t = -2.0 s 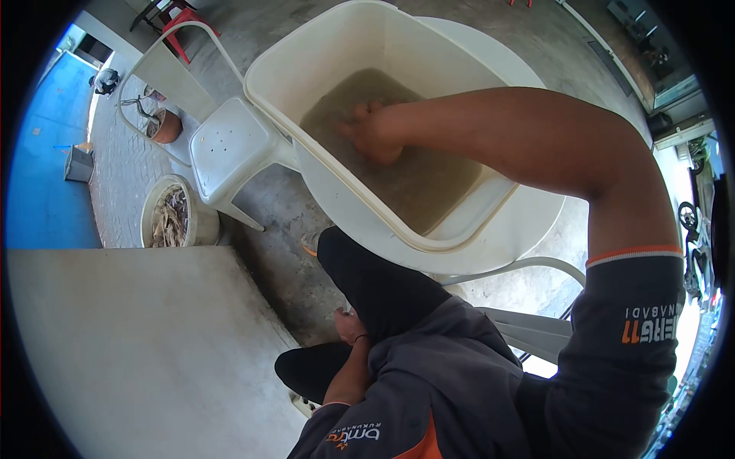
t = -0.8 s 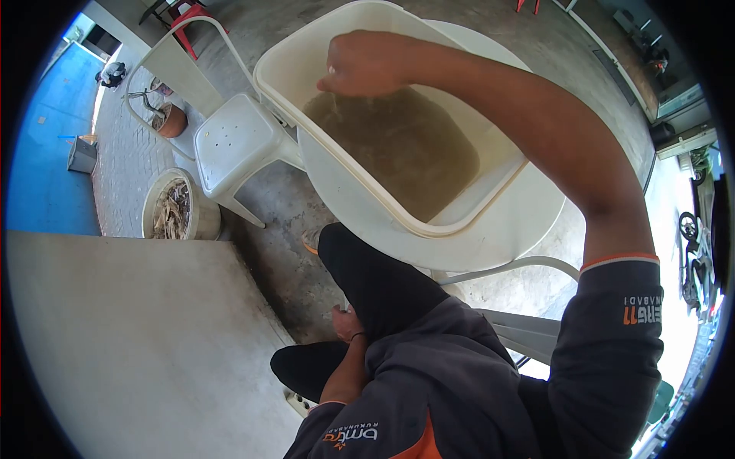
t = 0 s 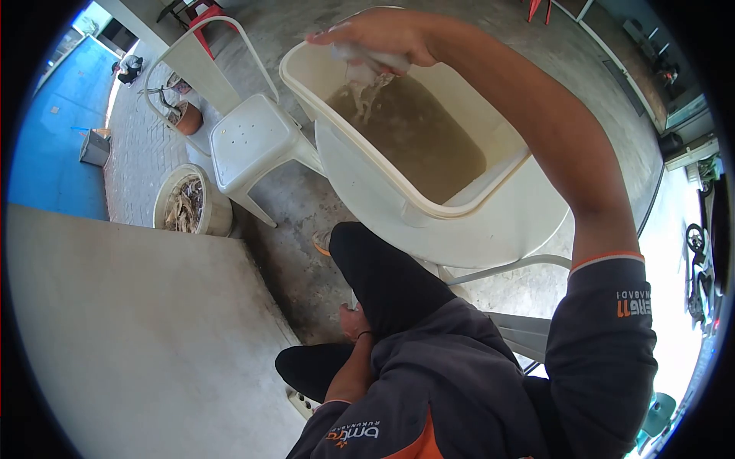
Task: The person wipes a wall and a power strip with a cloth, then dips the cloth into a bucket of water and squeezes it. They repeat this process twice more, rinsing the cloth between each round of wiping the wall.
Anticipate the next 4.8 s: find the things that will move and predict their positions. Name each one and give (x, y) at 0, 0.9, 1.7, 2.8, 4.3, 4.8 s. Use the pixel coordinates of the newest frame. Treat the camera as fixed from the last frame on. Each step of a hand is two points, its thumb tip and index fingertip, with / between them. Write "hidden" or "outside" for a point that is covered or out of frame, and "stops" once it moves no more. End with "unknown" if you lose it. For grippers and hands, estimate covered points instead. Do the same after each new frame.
white sponge: (367, 57) (407, 25) (205, 319) (237, 241) (234, 259) (214, 261)
left hand: (358, 304)/(345, 305) (354, 304)/(343, 306) (287, 317)/(281, 314) (269, 298)/(265, 290) (276, 303)/(274, 297) (288, 311)/(283, 307)
right hand: (334, 55)/(340, 67) (397, 29)/(393, 6) (204, 323)/(204, 305) (236, 243)/(239, 236) (232, 260)/(234, 250) (215, 269)/(214, 255)

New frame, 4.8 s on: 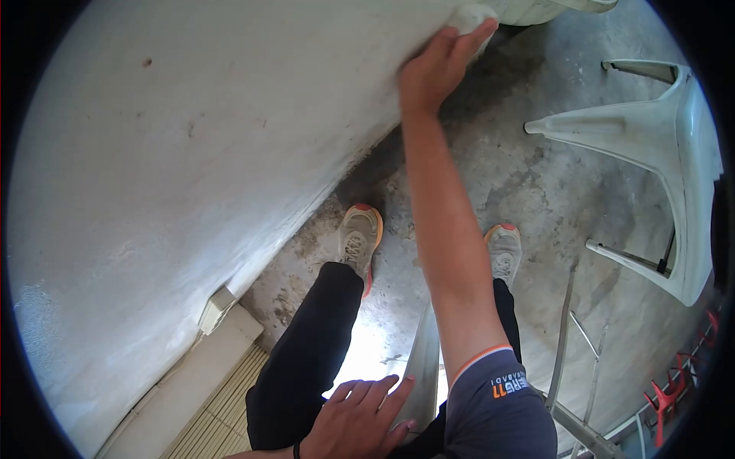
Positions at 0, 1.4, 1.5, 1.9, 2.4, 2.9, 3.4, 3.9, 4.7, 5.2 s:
white sponge: (471, 23) (424, 108) (425, 118) (305, 167) (407, 115) (265, 195) (391, 138) (265, 202) (359, 157) (286, 242)
left hand: (408, 422)/(410, 379) (365, 428)/(372, 390) (363, 430)/(372, 393) (355, 429)/(368, 395) (344, 422)/(354, 391) (359, 427)/(373, 400) (352, 415)/(358, 385) (347, 416)/(352, 383) (348, 426)/(348, 391) outside/(360, 441)
right hand: (447, 32)/(487, 23) (429, 108)/(437, 107) (420, 121)/(440, 117) (301, 182)/(325, 154) (405, 121)/(417, 114) (272, 207)/(281, 184) (393, 140)/(402, 133) (273, 212)/(275, 193) (355, 162)/(372, 151) (301, 244)/(305, 229)

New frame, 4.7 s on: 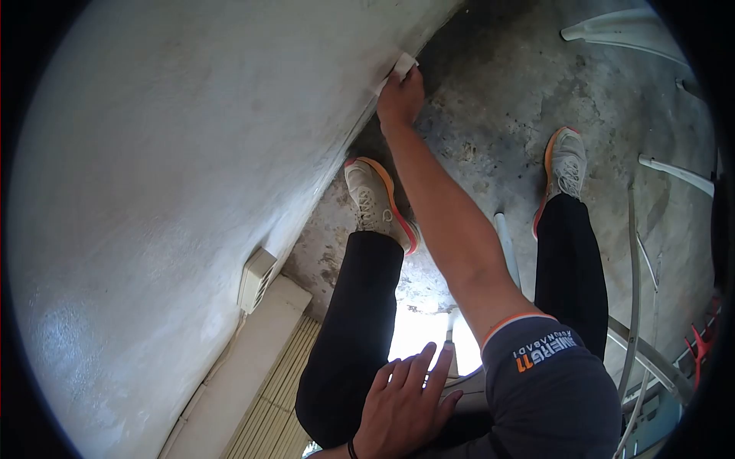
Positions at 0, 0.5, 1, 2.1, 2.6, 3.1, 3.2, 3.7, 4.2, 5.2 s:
white sponge: (399, 69) (333, 168) (316, 123) (250, 265) (195, 319) (289, 222) (334, 197) (264, 219) (293, 189) (367, 109)
left hand: (450, 396)/(448, 348) (463, 434)/(458, 410) (475, 433)/(488, 411) (480, 424)/(502, 404) (465, 381)/(500, 377) (487, 396)/(492, 381) (486, 417)/(480, 397) (438, 418)/(431, 405) (435, 413)/(426, 400) (479, 394)/(477, 371)
right hand: (395, 73)/(411, 61) (353, 165)/(356, 147) (316, 140)/(321, 126) (268, 268)/(252, 263) (214, 325)/(200, 329) (311, 228)/(303, 221) (338, 209)/(339, 197) (244, 242)/(283, 213) (300, 190)/(322, 164) (363, 129)/(387, 106)

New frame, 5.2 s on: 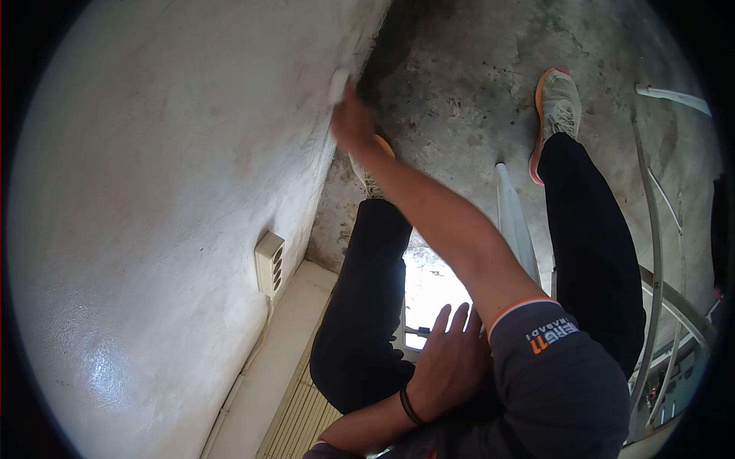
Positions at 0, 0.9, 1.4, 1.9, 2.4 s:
left hand: (486, 350)/(483, 324) (483, 318)/(484, 281) (509, 326)/(488, 299) (509, 355)/(489, 336) (499, 346)/(481, 323)

